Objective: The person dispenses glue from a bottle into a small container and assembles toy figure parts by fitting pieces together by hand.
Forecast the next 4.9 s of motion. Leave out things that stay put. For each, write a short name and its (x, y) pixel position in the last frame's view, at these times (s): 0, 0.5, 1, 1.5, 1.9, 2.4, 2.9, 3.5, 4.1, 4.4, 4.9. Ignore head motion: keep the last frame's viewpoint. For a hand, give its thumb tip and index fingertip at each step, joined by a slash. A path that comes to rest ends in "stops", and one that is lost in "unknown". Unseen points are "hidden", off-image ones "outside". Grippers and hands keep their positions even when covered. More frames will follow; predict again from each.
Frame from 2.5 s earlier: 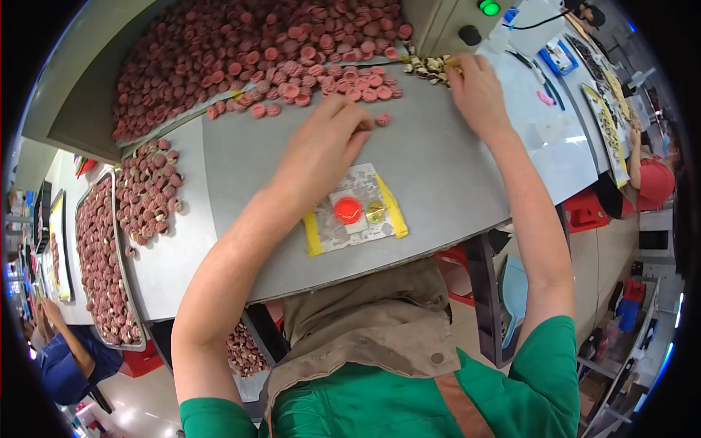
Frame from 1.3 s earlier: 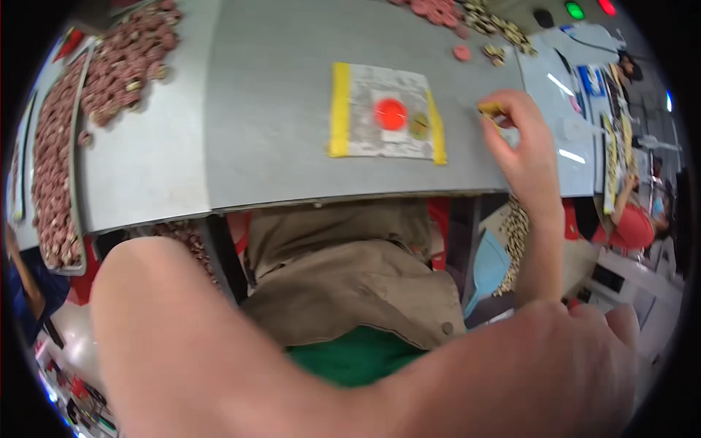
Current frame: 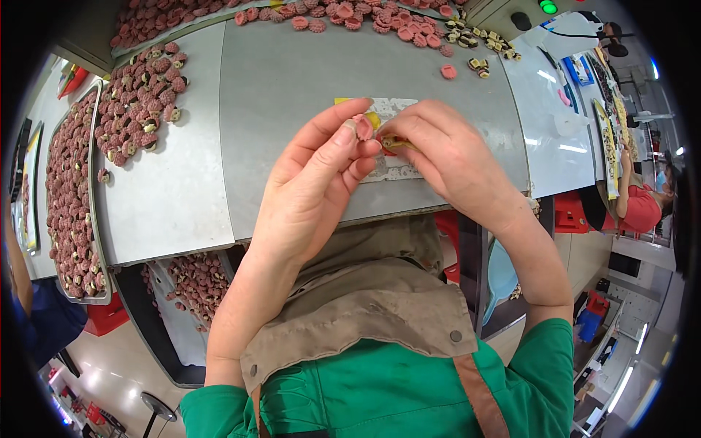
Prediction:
pink toy cap: (363, 128) (353, 128) (374, 135) (372, 132) (382, 153) (337, 149) (192, 99) stops
cream and brown figure piece: (390, 141) (396, 138) (427, 137) (412, 127) (422, 154) (395, 139) hidden hidden hidden hidden hidden
pink toy cap: (448, 72) (448, 72) (448, 72) (448, 72) (448, 72) (448, 72) (448, 72) (343, 112) (346, 130) (346, 128) (348, 136)
cream and brown figure piece: (473, 64) (473, 64) (473, 64) (473, 64) (473, 64) (473, 64) (474, 63) (457, 119) (411, 133) (386, 152) (389, 156)
left hand: (343, 129)/(362, 101) (341, 122)/(356, 97) (369, 127)/(384, 109) (388, 140)/(394, 116) (412, 151)/(391, 104) (400, 145)/(378, 99) (489, 77)/(488, 65) (371, 101)/(371, 89) (321, 129)/(344, 102) (320, 132)/(341, 103) (319, 138)/(343, 109)
right hand: (405, 144)/(397, 127) (413, 144)/(402, 131) (443, 143)/(430, 120) (416, 146)/(419, 117) (411, 163)/(422, 130) (434, 162)/(445, 128) (499, 70)/(497, 51) (469, 129)/(477, 110) (428, 142)/(423, 124) (402, 157)/(391, 142) (408, 160)/(392, 149)

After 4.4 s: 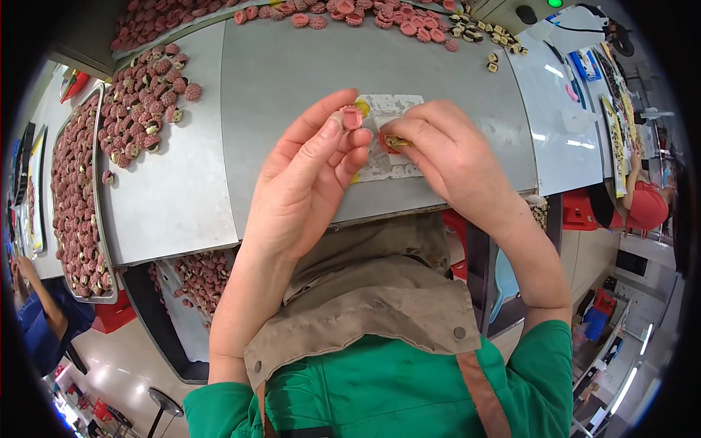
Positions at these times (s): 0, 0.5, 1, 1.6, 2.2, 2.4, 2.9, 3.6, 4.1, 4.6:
translucent glue bottle: (574, 118) (574, 118) (574, 118) (574, 118) (574, 118) (574, 118) (574, 118) (574, 118) (580, 122) (449, 151)
pink toy cap: (350, 117) (352, 125) (355, 122) (378, 134) (392, 150) (393, 155) (399, 154) hidden hidden hidden
cream and brown figure piece: (392, 141) (395, 146) (399, 137) (392, 135) (405, 151) (401, 160) (406, 155) hidden hidden hidden
left hand: (323, 120)/(345, 91) (323, 127)/(347, 97) (331, 128)/(355, 97) (358, 131)/(377, 117) (410, 157)/(379, 106) (419, 169)/(388, 109) (404, 167)/(389, 123) (192, 59)/(194, 36) (390, 43)/(401, 23) (370, 53)/(375, 40)
right hand: (409, 147)/(396, 131) (414, 150)/(397, 138) (420, 147)/(411, 133) (409, 147)/(398, 117) (406, 171)/(413, 132) (407, 168)/(418, 144) (404, 177)/(415, 146) (593, 177)/(604, 174) (567, 125)/(567, 111) (450, 180)/(456, 137)

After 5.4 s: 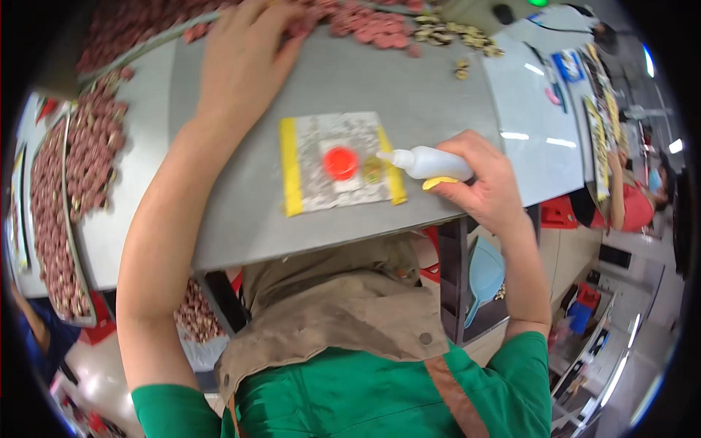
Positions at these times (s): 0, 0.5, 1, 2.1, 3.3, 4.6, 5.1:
translucent glue bottle: (433, 163) (545, 88) (537, 93) stops
pink toy cap: hidden hidden (276, 40) (304, 160) (269, 168) hidden (299, 200)
cream and brown figure piece: (461, 74) (461, 74) (467, 71) (455, 143) (324, 170) (330, 203) (306, 203)
left hand: (296, 34)/(301, 14) (292, 35)/(286, 19) (277, 48)/(271, 33) (266, 157)/(303, 134) (240, 175)/(268, 140) (306, 203)/(291, 146) (296, 208)/(283, 156)
right hand: (429, 189)/(442, 157) (534, 88)/(541, 85) (478, 79)/(481, 67) (461, 154)/(461, 132) (342, 182)/(331, 164) (309, 220)/(315, 186) (328, 203)/(328, 173)

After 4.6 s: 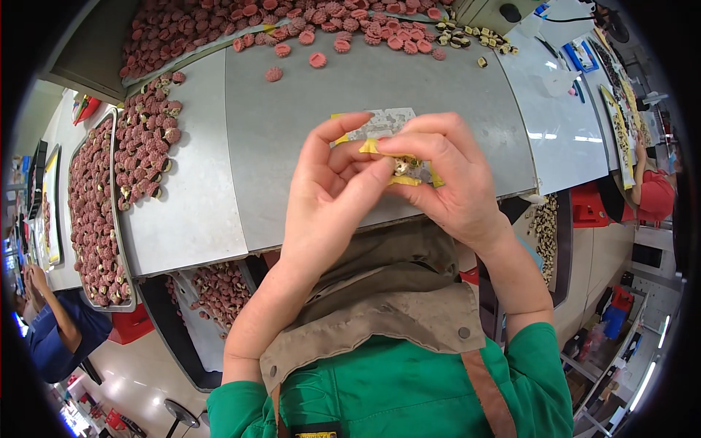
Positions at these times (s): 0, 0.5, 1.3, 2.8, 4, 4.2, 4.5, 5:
cream and brown figure piece: (401, 166) (378, 172) hidden hidden hidden hidden hidden hidden
pink toy cap: (273, 74) (273, 74) (324, 50) (346, 140) (361, 140) (366, 143) (373, 156) (336, 147)
cream and brown figure piece: (482, 61) (482, 61) (481, 62) (390, 150) (380, 141) (379, 143) (382, 158) (335, 152)
left hand: (384, 163)/(366, 121) (371, 174)/(358, 131) (331, 75)/(339, 54) (321, 145)/(341, 115) (351, 147)/(359, 129) (354, 145)/(363, 129) (380, 160)/(353, 113) (340, 147)/(327, 114)
right hand: (384, 180)/(394, 146) (396, 171)/(399, 141) (491, 63)/(495, 49) (394, 158)/(384, 139) (374, 156)/(378, 131) (373, 163)/(380, 129) (375, 175)/(378, 142) (421, 151)/(427, 116)

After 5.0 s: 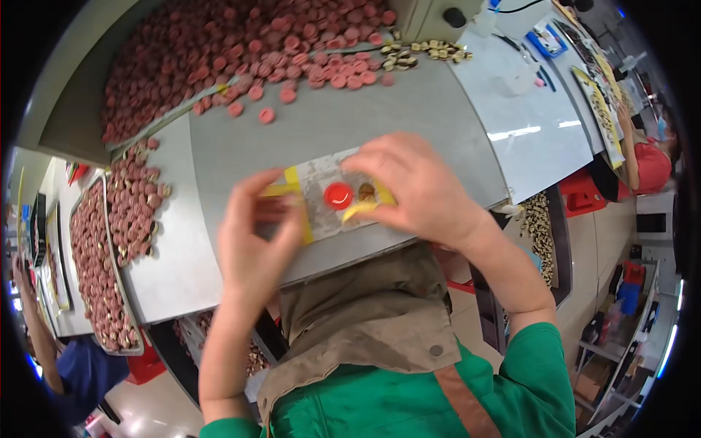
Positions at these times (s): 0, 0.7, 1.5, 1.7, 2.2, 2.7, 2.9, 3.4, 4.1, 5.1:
pink toy cap: (266, 115) (269, 125) (292, 207) (292, 206) (277, 214) (281, 211) (283, 213) (291, 206) (313, 224) hidden
cream and brown figure piece: hidden (442, 57) (399, 156) (398, 158) (330, 206) (328, 204) (328, 202) (304, 202) (323, 225) hidden
left hand: (287, 206)/(272, 176) (278, 132)/(270, 119) (280, 203)/(294, 181) (271, 203)/(297, 179) (262, 217)/(281, 185) (266, 216)/(281, 189) (267, 216)/(285, 188) (284, 213)/(298, 188) (324, 226)/(289, 179) (260, 113)/(255, 98)
right hand: (363, 197)/(360, 164) (438, 67)/(443, 51) (408, 164)/(401, 147) (410, 164)/(402, 149) (350, 209)/(335, 196) (346, 208)/(332, 198) (346, 206)/(334, 192) (314, 212)/(306, 193) (320, 232)/(313, 213) (431, 85)/(432, 70)

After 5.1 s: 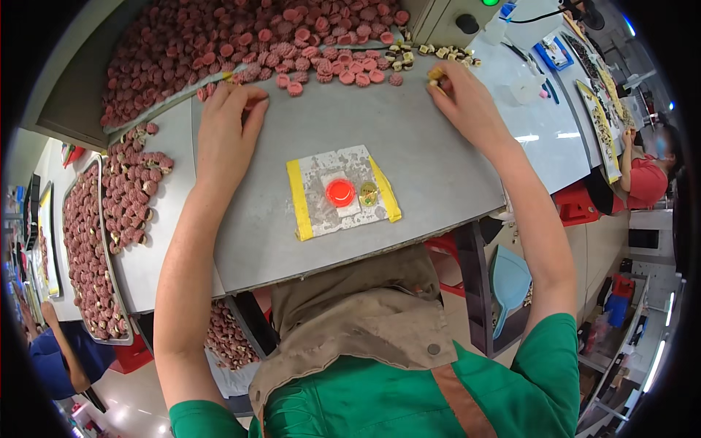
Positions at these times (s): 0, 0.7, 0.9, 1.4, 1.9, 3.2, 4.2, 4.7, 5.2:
pink toy cap: hidden (290, 184) (296, 187) (292, 187) (287, 191) (305, 202) (328, 213) hidden hidden
cream and brown figure piece: (435, 80) (404, 152) (402, 147) (396, 141) (394, 148) (310, 204) (333, 216) hidden hidden
left hand: (260, 105)/(256, 90) (287, 193)/(294, 167) (285, 196)/(295, 169) (267, 200)/(284, 171) (257, 204)/(276, 173) (280, 206)/(304, 190) (334, 225)/(308, 174) (190, 167)/(186, 146) (295, 109)/(289, 95)
right hand: (433, 87)/(435, 72) (413, 161)/(397, 132) (412, 158)/(402, 136) (406, 135)/(400, 127) (405, 154)/(396, 140) (323, 213)/(317, 190) (329, 215)/(325, 205) (436, 111)/(436, 86) (433, 109)/(437, 105)

